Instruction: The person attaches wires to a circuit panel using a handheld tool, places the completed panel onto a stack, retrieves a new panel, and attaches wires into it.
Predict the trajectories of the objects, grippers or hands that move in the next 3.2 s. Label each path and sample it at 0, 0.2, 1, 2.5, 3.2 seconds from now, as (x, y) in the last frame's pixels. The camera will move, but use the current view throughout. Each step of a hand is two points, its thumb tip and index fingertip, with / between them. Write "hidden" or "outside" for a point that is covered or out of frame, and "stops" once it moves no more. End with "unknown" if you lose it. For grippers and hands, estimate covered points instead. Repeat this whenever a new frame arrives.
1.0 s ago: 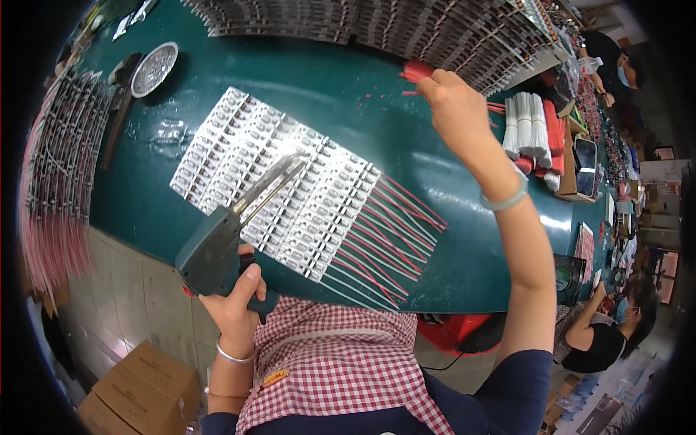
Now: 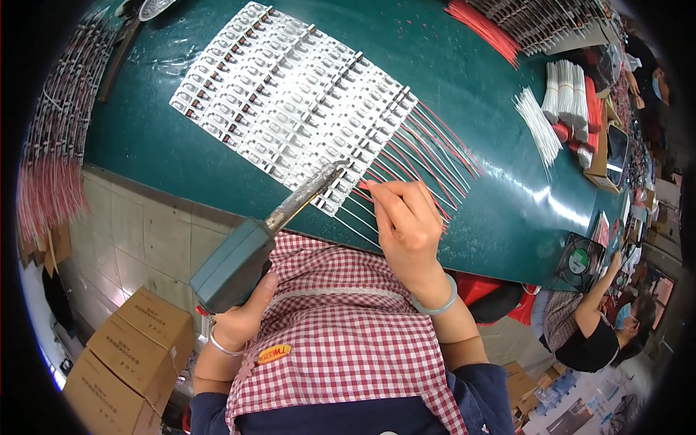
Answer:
dark green soldering gun: (248, 252) (261, 257) (274, 272) (275, 285) (272, 290)
small bunch of red wires: (368, 186) (366, 185) (358, 195) (351, 203) (346, 212)
left hand: (270, 280)/(254, 252) (281, 279)/(271, 259) (285, 286)/(278, 274) (285, 293)/(278, 286) (284, 298)/(275, 287)
right hand: (377, 196)/(375, 185) (378, 194)/(376, 184) (371, 205)/(369, 194) (362, 216)/(359, 202) (358, 219)/(354, 212)

